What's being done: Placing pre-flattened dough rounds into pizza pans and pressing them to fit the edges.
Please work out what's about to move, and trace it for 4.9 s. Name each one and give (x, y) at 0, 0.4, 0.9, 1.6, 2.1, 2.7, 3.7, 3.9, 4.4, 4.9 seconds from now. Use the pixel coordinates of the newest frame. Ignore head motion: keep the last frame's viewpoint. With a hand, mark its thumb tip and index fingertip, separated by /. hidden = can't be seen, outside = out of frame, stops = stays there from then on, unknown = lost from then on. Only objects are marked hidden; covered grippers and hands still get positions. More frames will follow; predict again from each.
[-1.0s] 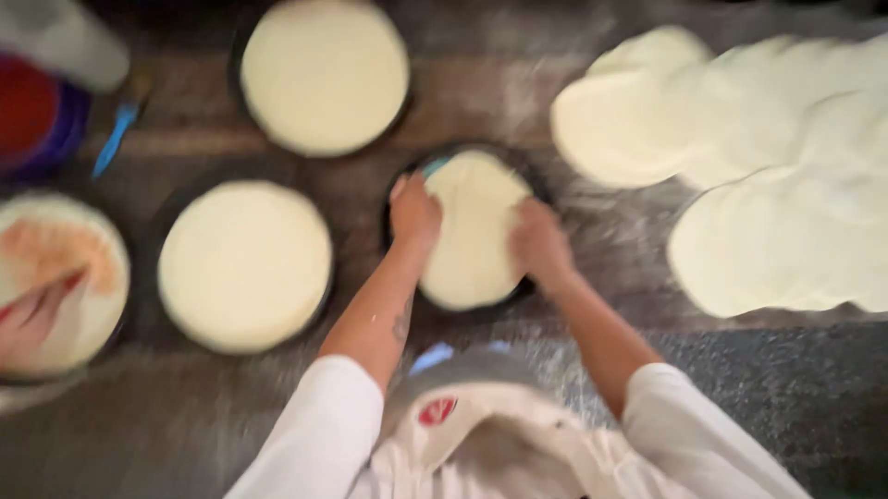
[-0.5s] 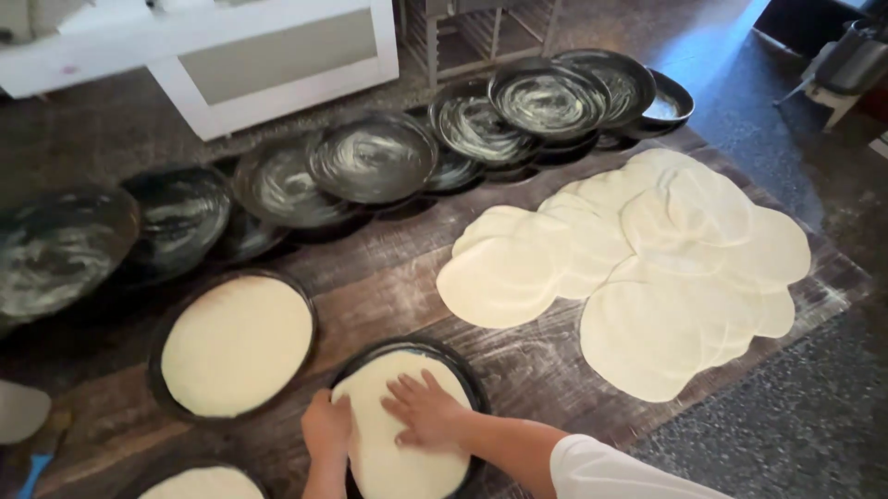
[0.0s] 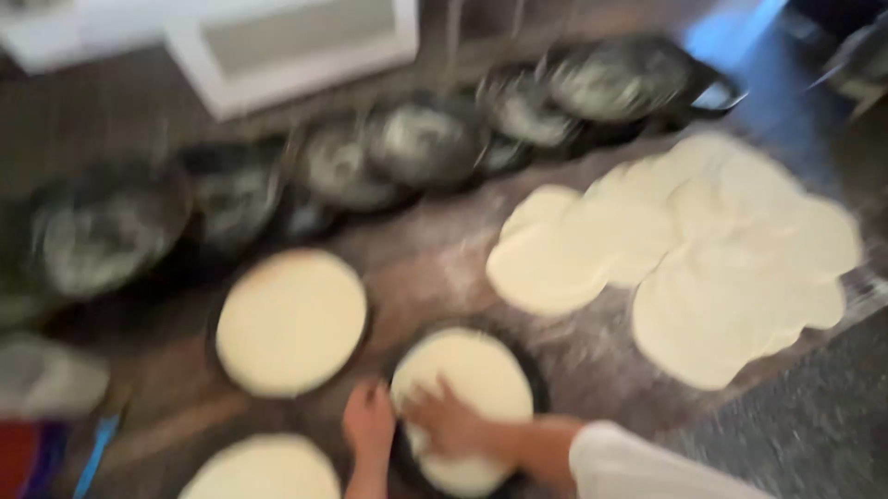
round black pizza pan: (465, 409) (457, 419) (452, 422) (459, 407) (458, 403) (458, 396) (440, 431) (431, 433) (433, 413) (430, 405)
flattened dough round: (462, 409) (456, 424) (448, 426) (464, 411) (458, 407) (455, 400) (437, 431) (431, 437) (433, 414) (429, 408)
left hand: (377, 388)/(373, 385) (381, 407)/(381, 405) (431, 444)/(398, 413) (392, 439)/(369, 414) (393, 438)/(373, 411) (460, 421)/(444, 384) (446, 375)/(439, 358) (426, 362)/(426, 355) (432, 366)/(436, 369) (440, 383)/(433, 353)
right hand: (419, 451)/(402, 412) (400, 459)/(394, 410) (419, 394)/(427, 356) (433, 490)/(410, 452) (413, 475)/(393, 434) (460, 376)/(463, 342) (458, 363)/(456, 358) (453, 368)/(455, 365) (447, 364)/(443, 366) (444, 386)/(437, 355)

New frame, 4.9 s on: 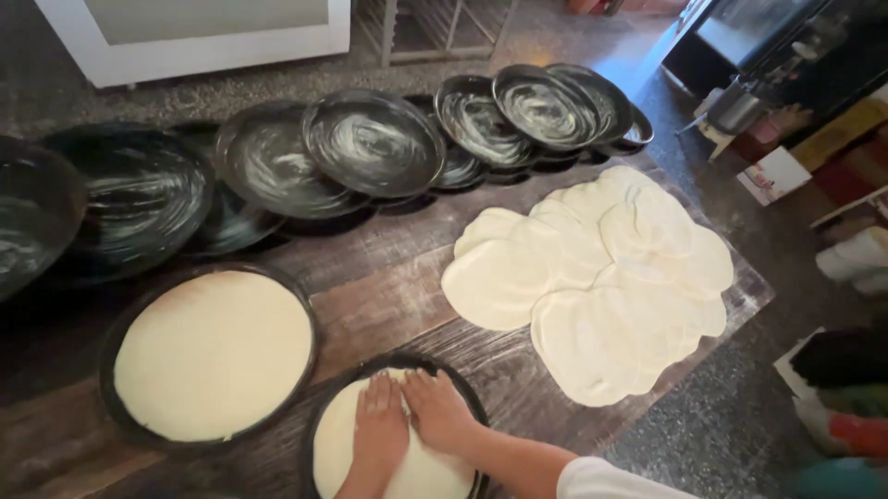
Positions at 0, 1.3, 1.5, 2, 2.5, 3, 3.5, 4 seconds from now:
round black pizza pan: (397, 444) (397, 454) (399, 451) (398, 462) (392, 448) (411, 457) (412, 452) (404, 442)
flattened dough round: (394, 446) (393, 453) (395, 450) (394, 459) (390, 450) (408, 459) (409, 458) (400, 444)
left hand: (404, 418)/(396, 385) (419, 431)/(384, 398) (404, 454)/(363, 427) (431, 413)/(391, 386) (461, 425)/(437, 386) outside outside outside
right hand: (411, 422)/(403, 388) (459, 396)/(459, 380) (456, 394)/(455, 376) (454, 394)/(451, 376) (451, 392)/(453, 381) (455, 493)/(464, 476) outside/(334, 461) outside

